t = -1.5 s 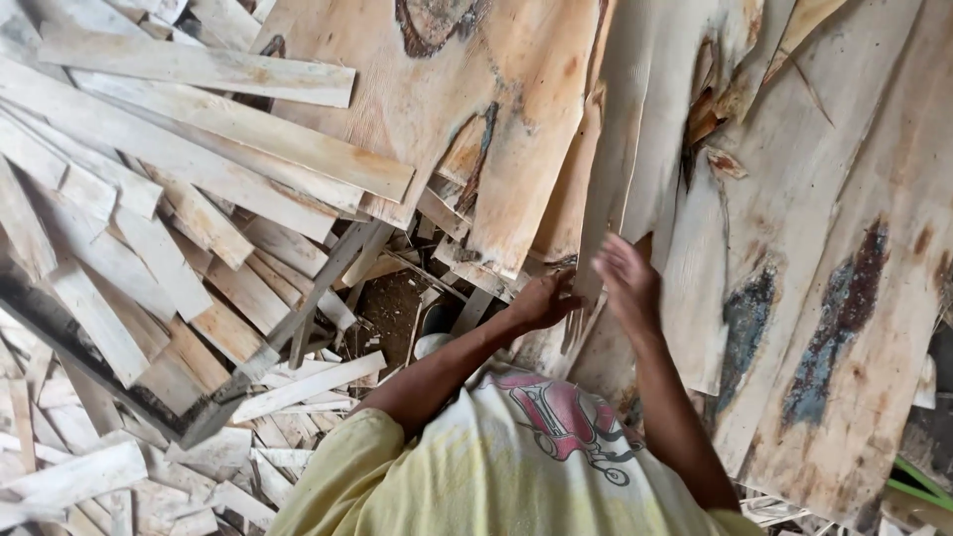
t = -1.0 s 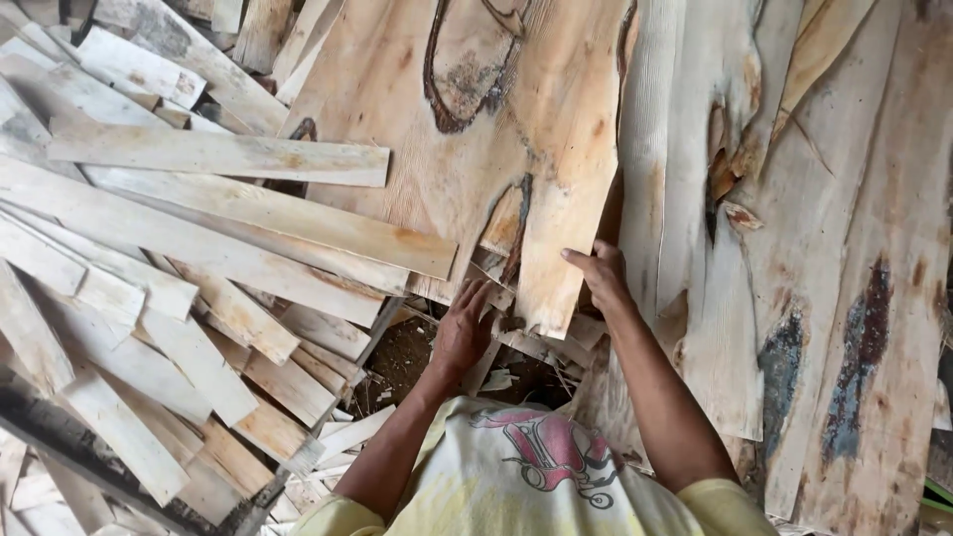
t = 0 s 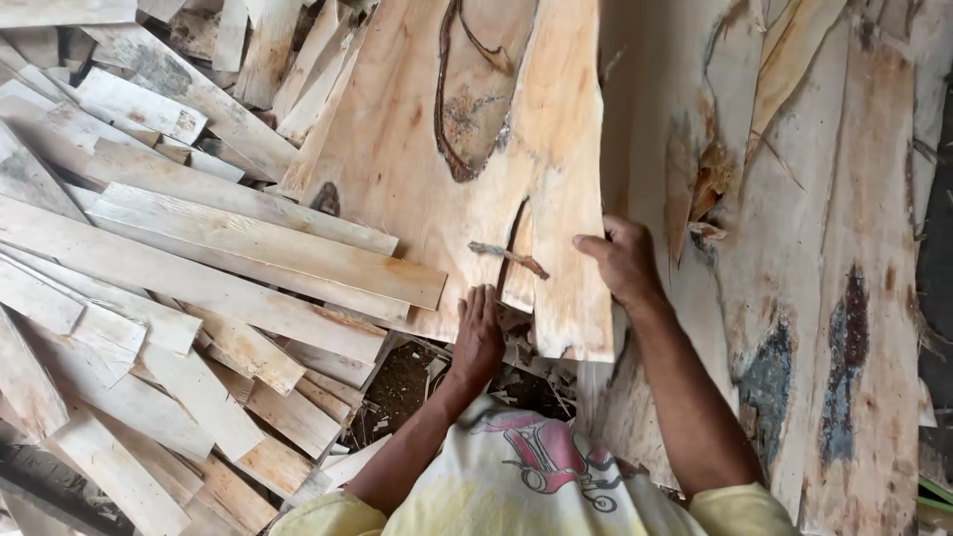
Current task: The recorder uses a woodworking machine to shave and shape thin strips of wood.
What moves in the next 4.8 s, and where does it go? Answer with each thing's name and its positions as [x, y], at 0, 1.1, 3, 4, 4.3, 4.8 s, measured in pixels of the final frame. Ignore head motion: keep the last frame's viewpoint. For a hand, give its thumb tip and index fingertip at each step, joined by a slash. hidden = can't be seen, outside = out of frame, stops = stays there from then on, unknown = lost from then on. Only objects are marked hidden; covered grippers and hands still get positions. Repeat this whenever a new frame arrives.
wide veneer sheet with bark-edged hole: [514, 186] [613, 296] [803, 398] [823, 390] [823, 390] [794, 363]
left hand: [488, 325]/[487, 286] [474, 265]/[446, 230] outside [760, 525]/[756, 519] [797, 511]/[788, 508] [771, 488]/[767, 499]
right hand: [583, 240]/[580, 230] [634, 406]/[658, 388] [642, 389]/[655, 375] outside outside outside

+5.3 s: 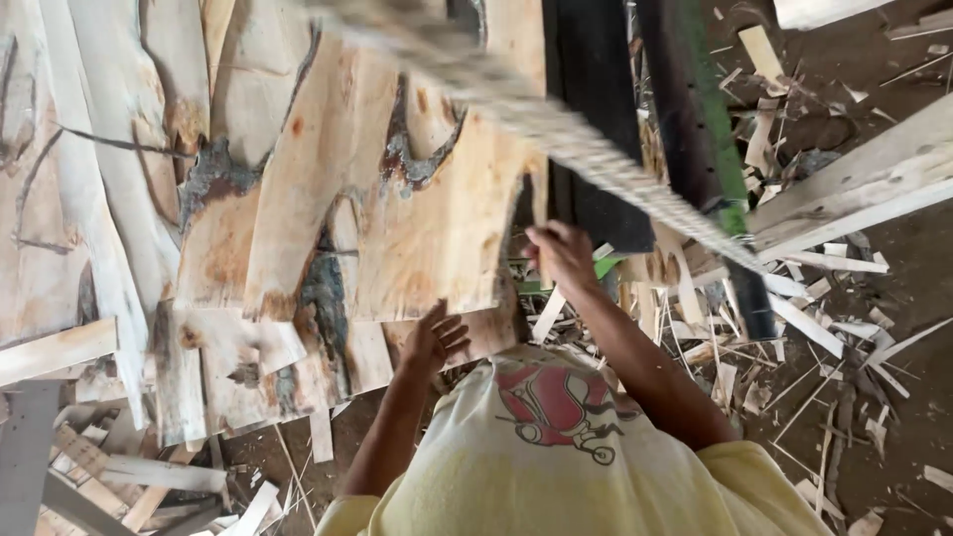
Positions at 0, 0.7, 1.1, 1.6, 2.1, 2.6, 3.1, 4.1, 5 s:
wide veneer sheet with bark-edged hole: [417, 208] [485, 281] [502, 269] [499, 243] [499, 215] [498, 223] [489, 220] [489, 221] [499, 226]
green cutter blade lever with black handle: [707, 149] [707, 149] [695, 188] [685, 177] [689, 128] [706, 164] [740, 166] [700, 187] [680, 202]
left hand: [439, 303]/[454, 312] [510, 381]/[512, 367] [528, 389]/[528, 377] [533, 331]/[536, 327] [535, 357]/[541, 343] [531, 322]/[531, 317] [522, 316]/[509, 303] [515, 306]/[522, 305] [530, 307]/[545, 312]
right hand: [535, 229]/[532, 232] [631, 348]/[624, 351] [709, 297]/[692, 281] [677, 306]/[685, 288] [676, 297]/[682, 274] [662, 296]/[668, 259] [672, 316]/[689, 270] [658, 329]/[675, 291] [642, 328]/[658, 305]

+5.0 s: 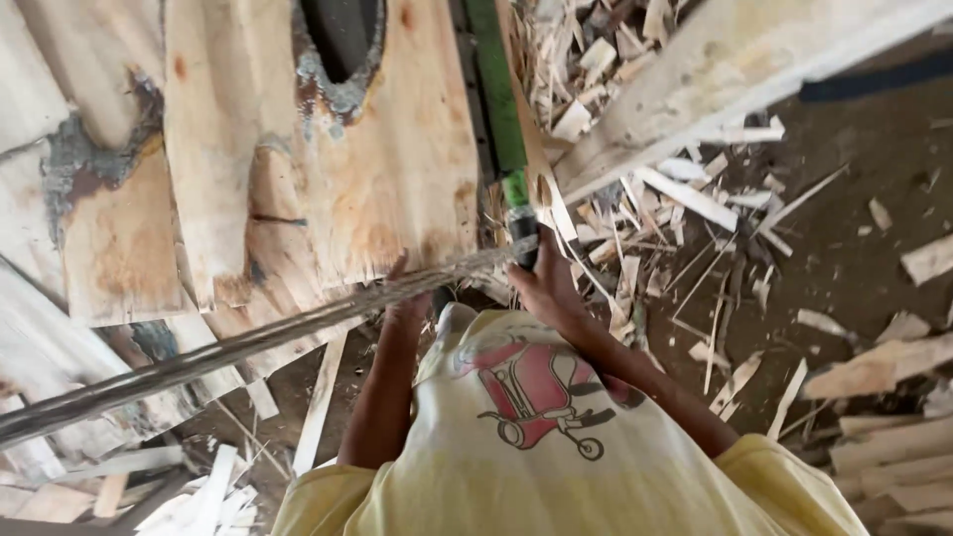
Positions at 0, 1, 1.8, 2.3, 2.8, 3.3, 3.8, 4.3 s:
wide veneer sheet with bark-edged hole: [350, 164] [349, 178] [386, 199] [378, 173] [358, 157] [364, 163] [357, 174] [359, 194]
green cutter blade lever with black handle: [503, 127] [504, 116] [493, 103] [503, 108] [482, 120] [498, 116] [481, 123] [479, 116]
left hand: [408, 250]/[428, 250] [369, 267]/[378, 265] [419, 290]/[422, 285] [418, 262]/[420, 256] [408, 263]/[409, 255] [395, 268]/[402, 261] [396, 266]/[403, 257] [408, 280]/[408, 273]

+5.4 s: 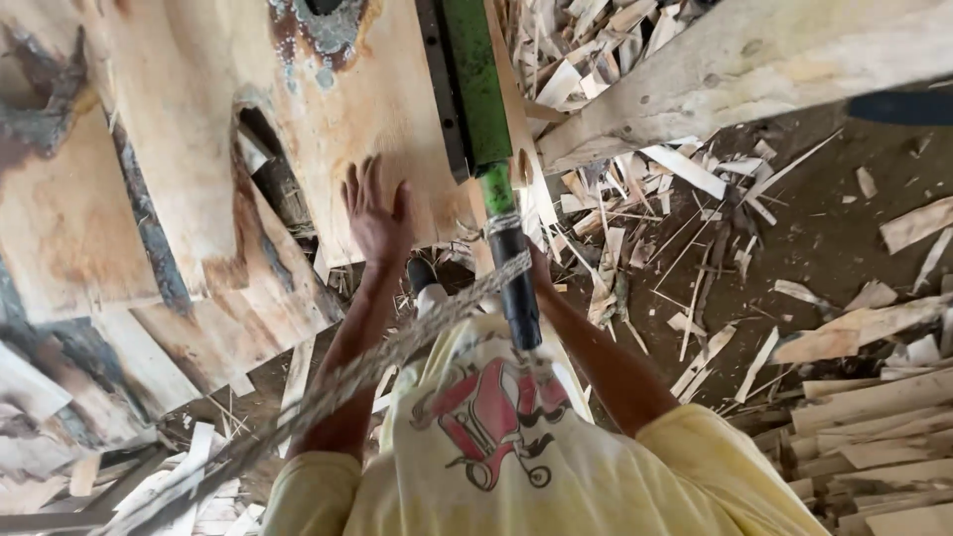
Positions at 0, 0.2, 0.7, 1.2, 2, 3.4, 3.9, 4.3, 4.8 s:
wide veneer sheet with bark-edged hole: [328, 119] [333, 113] [334, 100] [324, 93] [329, 99] [382, 75] [400, 54] [412, 82] [372, 84]
green cutter blade lever with black handle: [481, 119] [481, 119] [481, 119] [481, 119] [481, 119] [481, 119] [481, 119] [481, 119] [527, 40]
narrow notched veneer strip: [521, 134] [529, 149] [524, 136] [521, 132] [541, 55] [89, 144] stops
left hand: [406, 181]/[381, 164] [430, 166]/[387, 135] [428, 162]/[389, 128] [426, 157]/[388, 124] [425, 158]/[384, 129] [397, 233]/[398, 243] [414, 222]/[402, 218] [381, 198]/[392, 194] [409, 217]/[410, 210]
right hand: [518, 241]/[510, 233] [500, 237]/[506, 228] [488, 190]/[501, 184] [495, 188]/[499, 182] [543, 175]/[557, 155] [468, 224]/[395, 165] outside [853, 532]/[849, 489] [567, 197]/[576, 141]

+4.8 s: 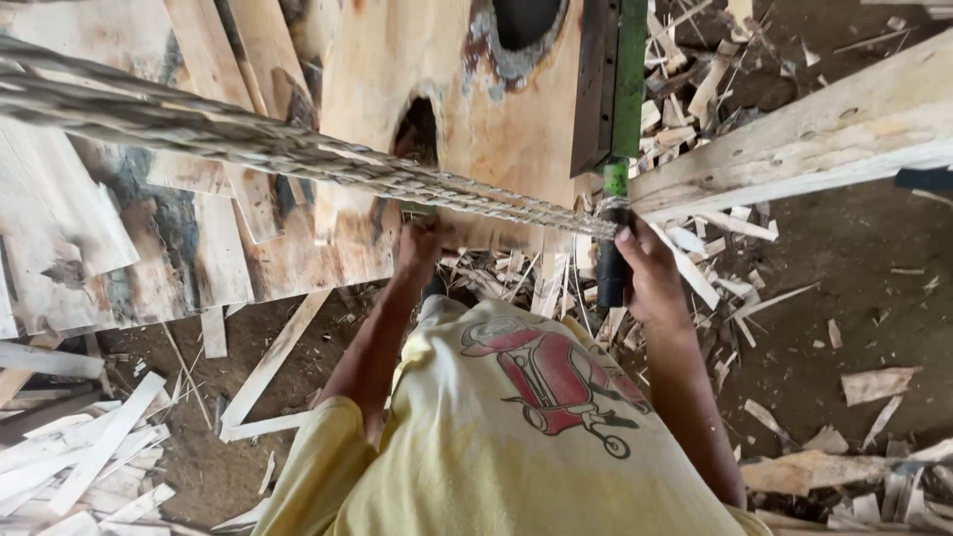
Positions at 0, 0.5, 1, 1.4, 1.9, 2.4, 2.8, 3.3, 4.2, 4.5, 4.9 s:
wide veneer sheet with bark-edged hole: [469, 112] [479, 101] [474, 94] [472, 110] [502, 124] [510, 123] [508, 124] [508, 121] [494, 115] [486, 108] [464, 100]
green cutter blade lever with black handle: [622, 112] [649, 83] [647, 92] [657, 111] [657, 111] [657, 111] [632, 125] [637, 110] [585, 138] [599, 125] [617, 97]
left hand: [452, 228]/[455, 224] [406, 185]/[365, 161] [402, 179]/[352, 164] [390, 161]/[379, 151] [407, 185]/[427, 182] [401, 210]/[422, 210] [412, 220]/[425, 221] [436, 215]/[435, 207] [451, 185]/[450, 183] [442, 177]/[445, 170] [443, 181]/[448, 177]
right hand: [620, 235]/[632, 201] [607, 253]/[635, 199] [622, 251]/[634, 204] [601, 250]/[613, 238] [632, 305]/[629, 303] [644, 262]/[617, 269] [589, 272]/[606, 239] [591, 272]/[614, 234] [562, 269]/[583, 246] [568, 261]/[588, 235] [597, 236]/[588, 225]

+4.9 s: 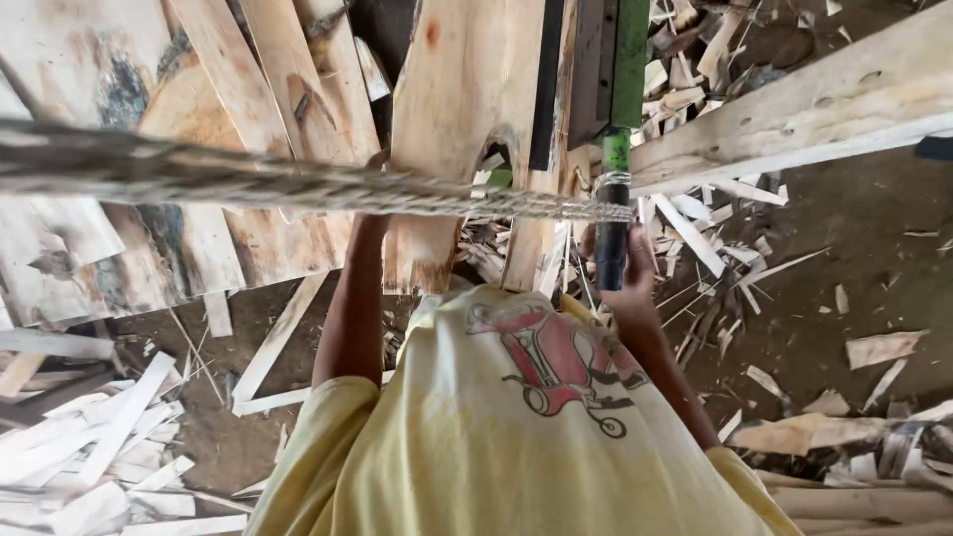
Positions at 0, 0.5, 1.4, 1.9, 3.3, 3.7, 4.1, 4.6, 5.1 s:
wide veneer sheet with bark-edged hole: [459, 89] [465, 110] [458, 84] [477, 79] outside [484, 101] [486, 88] [483, 62] [482, 38]
green cutter blade lever with black handle: [622, 89] [622, 89] [622, 89] [622, 89] [622, 89] [622, 89] [622, 89] [630, 100] [645, 98]
veneer piece with U-shaped bark edge: [543, 208] [525, 231] [570, 233] [649, 167] hidden [70, 207] stops
left hand: [440, 177]/[445, 172] [490, 222]/[492, 217] [477, 236]/[478, 234] [497, 239]/[499, 228] [462, 196]/[466, 189] [480, 187]/[464, 161] [542, 148]/[518, 108] [534, 141]/[509, 92] [518, 90]/[505, 59]
right hand: [603, 232]/[594, 219] [528, 221]/[552, 217] [562, 239]/[570, 237] [656, 191]/[664, 182] outside [392, 76]/[344, 21] [679, 184]/[676, 178] [592, 274]/[591, 260] [594, 271]/[611, 230]

